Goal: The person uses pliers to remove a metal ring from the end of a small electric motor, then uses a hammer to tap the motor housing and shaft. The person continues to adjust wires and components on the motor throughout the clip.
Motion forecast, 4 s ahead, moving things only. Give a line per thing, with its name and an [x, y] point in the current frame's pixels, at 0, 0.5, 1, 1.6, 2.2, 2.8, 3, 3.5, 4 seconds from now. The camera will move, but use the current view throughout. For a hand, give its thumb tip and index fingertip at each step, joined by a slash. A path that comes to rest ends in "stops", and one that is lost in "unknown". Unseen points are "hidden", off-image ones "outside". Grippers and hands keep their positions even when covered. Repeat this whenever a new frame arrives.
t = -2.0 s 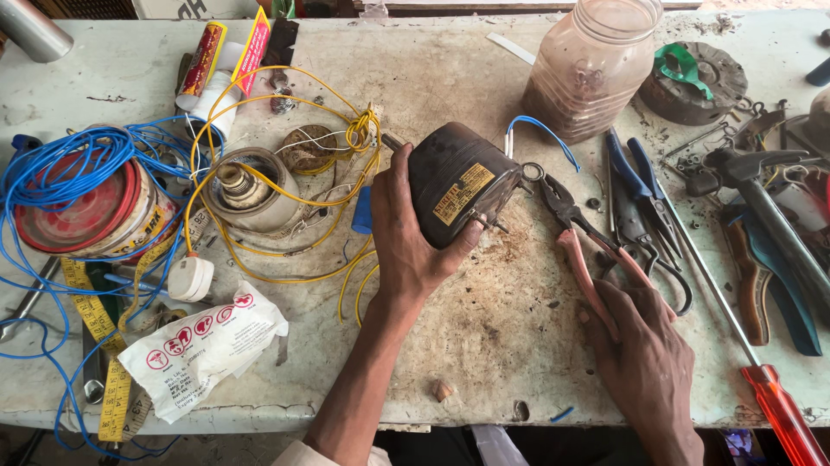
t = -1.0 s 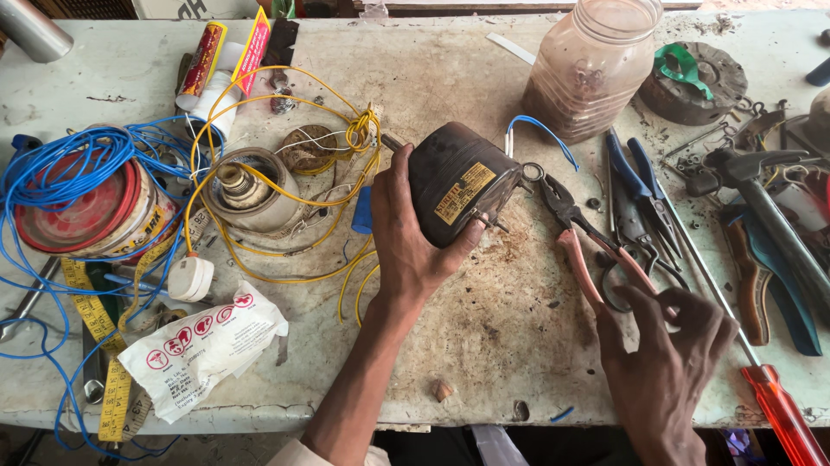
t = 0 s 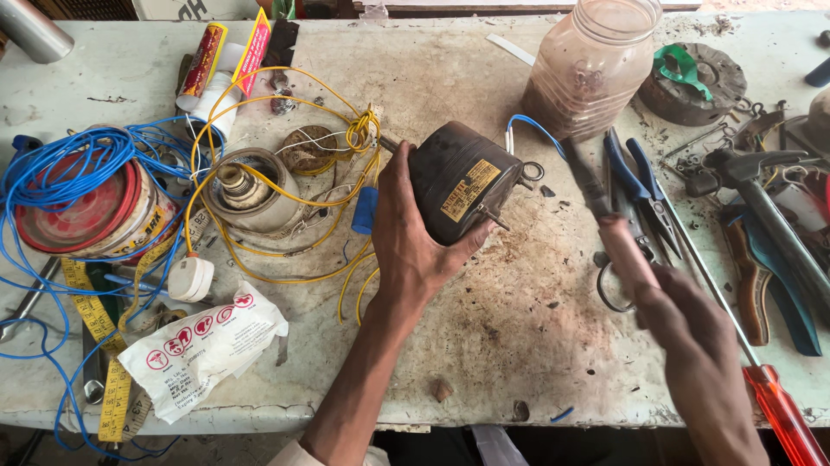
black electric motor with wires: [463, 181] [465, 177] [469, 169] [471, 171] [478, 166] [467, 176] [473, 169] [480, 154] [480, 153]
pink-handled pliers: [617, 233] [581, 269] [581, 265] [583, 253] [578, 264] [565, 276] [555, 285] [579, 259] [590, 243]
left hand: [492, 222]/[402, 142] [492, 211]/[414, 140] [496, 201]/[420, 129] [490, 206]/[422, 133] [498, 202]/[432, 123] [475, 235]/[397, 148] [483, 218]/[414, 137] [497, 188]/[429, 109] [500, 190]/[431, 110]
right hand: [651, 304]/[635, 294] [585, 348]/[596, 285] [615, 346]/[601, 271] [655, 312]/[608, 252] [627, 337]/[597, 285] [573, 346]/[570, 283] [561, 360]/[566, 295] [580, 331]/[591, 260] [626, 316]/[614, 248]

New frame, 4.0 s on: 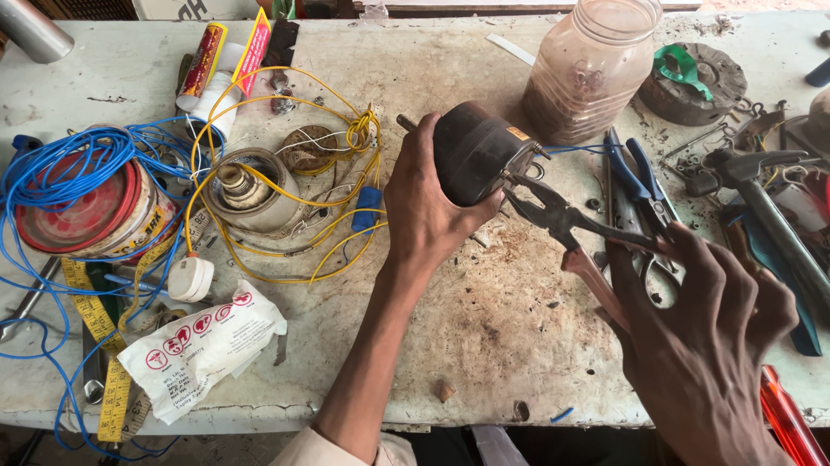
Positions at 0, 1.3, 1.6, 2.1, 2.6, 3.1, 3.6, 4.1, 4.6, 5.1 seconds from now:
pink-handled pliers: [590, 243] [570, 261] [576, 255] [583, 246] [576, 255] [573, 258] [575, 263] [581, 262] [572, 269] [576, 262]
left hand: [500, 190]/[432, 109] [497, 199]/[431, 115] [496, 194]/[427, 115] [497, 196]/[427, 116] [492, 201]/[430, 117] [487, 205]/[424, 123] [493, 205]/[429, 121] stops
right hand: [626, 316]/[614, 248] [608, 359]/[574, 293] [594, 345]/[588, 265] [634, 332]/[601, 257] [619, 329]/[594, 274] [590, 338]/[591, 260] [617, 345]/[588, 291] [621, 353]/[607, 275] [618, 335]/[576, 290] [623, 346]/[588, 256]

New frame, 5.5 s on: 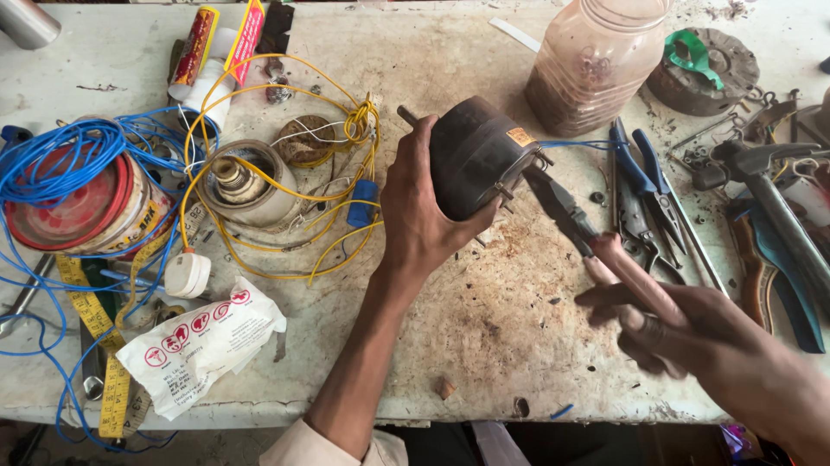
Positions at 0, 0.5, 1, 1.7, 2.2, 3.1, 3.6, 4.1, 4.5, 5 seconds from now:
black electric motor with wires: [479, 155] [476, 154] [476, 153] [482, 150] [481, 154] [493, 140] stops
pink-handled pliers: [599, 250] [585, 250] [582, 246] [581, 243] [585, 259] [545, 272] [543, 282] [536, 281] [544, 282] [550, 268]
left hand: [498, 195]/[432, 111] [494, 195]/[424, 109] [488, 197]/[424, 111] [500, 190]/[432, 106] [493, 211]/[431, 105] [509, 183]/[439, 93] [506, 177]/[444, 88] [517, 171]/[451, 82] stops
right hand: [621, 315]/[605, 293] [605, 333]/[597, 253] [609, 324]/[603, 260] [613, 330]/[615, 288] [604, 343]/[599, 271] [563, 329]/[542, 278] [556, 356]/[544, 283] [562, 347]/[543, 290] [560, 354]/[547, 286] [611, 329]/[573, 276]

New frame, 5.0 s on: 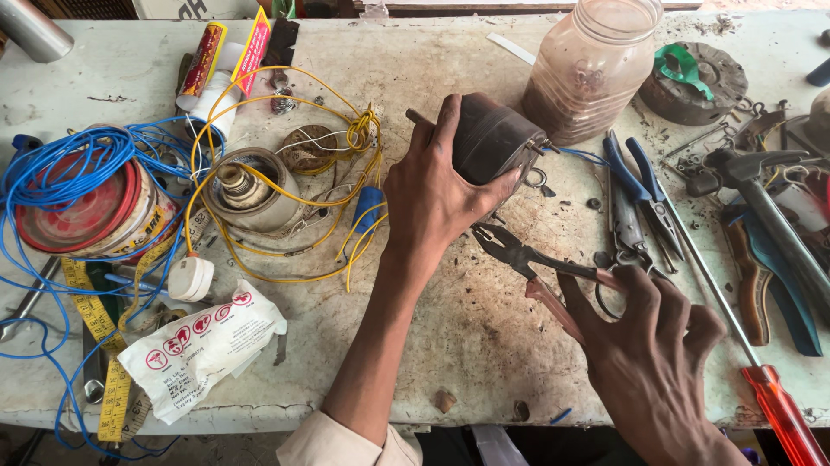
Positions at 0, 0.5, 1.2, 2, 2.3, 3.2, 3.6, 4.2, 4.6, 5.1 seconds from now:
left hand: [515, 177]/[450, 93] [514, 182]/[450, 97] [514, 178]/[447, 96] [514, 179]/[449, 97] [515, 178]/[450, 96] [514, 178]/[447, 98] [515, 177]/[446, 99] [517, 176]/[449, 96] [525, 167]/[459, 85] [532, 158]/[464, 83]
right hand: [611, 337]/[572, 283] [594, 337]/[549, 295] [578, 344]/[553, 284] [571, 344]/[563, 282] [583, 344]/[537, 282] [562, 354]/[559, 288] [595, 345]/[566, 288] [593, 346]/[555, 287] [569, 341]/[571, 281] [587, 326]/[556, 283]

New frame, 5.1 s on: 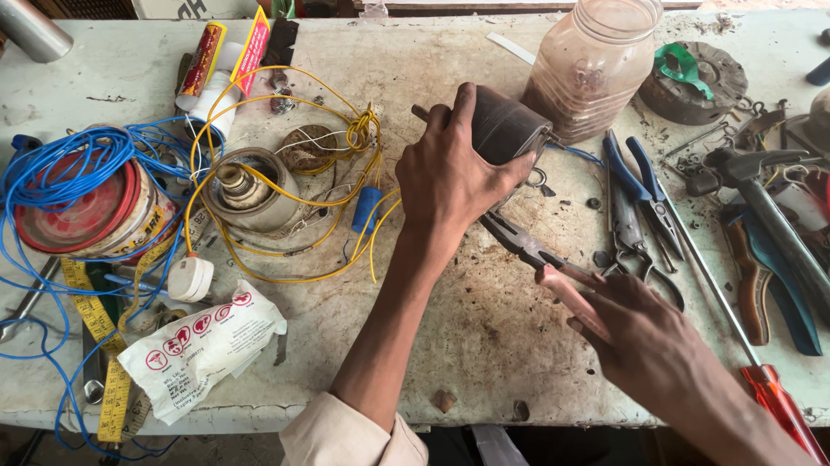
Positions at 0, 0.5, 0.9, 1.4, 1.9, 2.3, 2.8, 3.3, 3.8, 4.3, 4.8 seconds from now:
black electric motor with wires: [498, 138] [496, 140] [499, 138] [501, 141] [499, 142] [502, 141] [503, 139] [499, 143] [454, 195] [421, 230] [454, 183]
pink-handled pliers: [554, 272] [554, 280] [557, 268] [550, 272] [556, 285] [556, 278] [558, 271] [550, 280] [578, 292] [576, 292] [578, 284]
left hand: [532, 158]/[463, 83] [528, 165]/[462, 87] [531, 161]/[466, 86] [532, 166]/[470, 86] [529, 170]/[463, 88] [534, 167]/[468, 88] [535, 164]/[472, 89] [528, 165]/[462, 90] [475, 257]/[387, 183] [468, 230]/[450, 181] [494, 166]/[473, 128]
right hand: [587, 326]/[555, 282] [591, 355]/[589, 335] [612, 333]/[585, 273] [604, 352]/[606, 349] [573, 356]/[569, 294] [597, 344]/[577, 285] [613, 337]/[583, 276] [589, 350]/[601, 344] [591, 358]/[588, 299] [582, 353]/[583, 287] [583, 347]/[588, 292]

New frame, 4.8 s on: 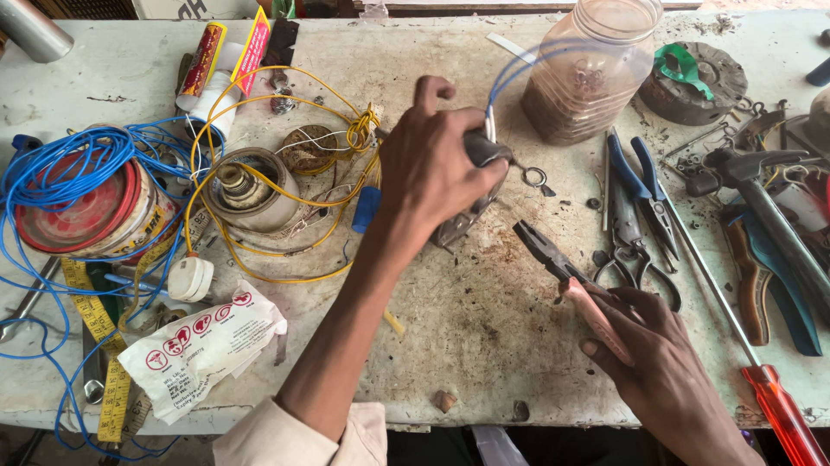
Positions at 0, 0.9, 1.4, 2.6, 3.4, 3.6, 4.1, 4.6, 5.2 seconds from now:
pink-handled pliers: [578, 285] [591, 214] [587, 220] [585, 221] [591, 225] [598, 216] [594, 210] [579, 221] [593, 210]
left hand: [494, 166]/[473, 129] [505, 165]/[471, 108] [508, 162]/[473, 118] [508, 162]/[471, 118] [509, 161]/[473, 119] [510, 163]/[473, 120] [509, 163]/[473, 116] [509, 161]/[474, 118] [511, 163]/[476, 124]
right hand: [583, 348]/[588, 293] [639, 272]/[619, 217] [669, 246]/[594, 211] [645, 270]/[603, 236] [649, 273]/[615, 242] [615, 295]/[605, 227] [619, 248]/[615, 196] [635, 276]/[598, 240] [633, 269]/[614, 211]

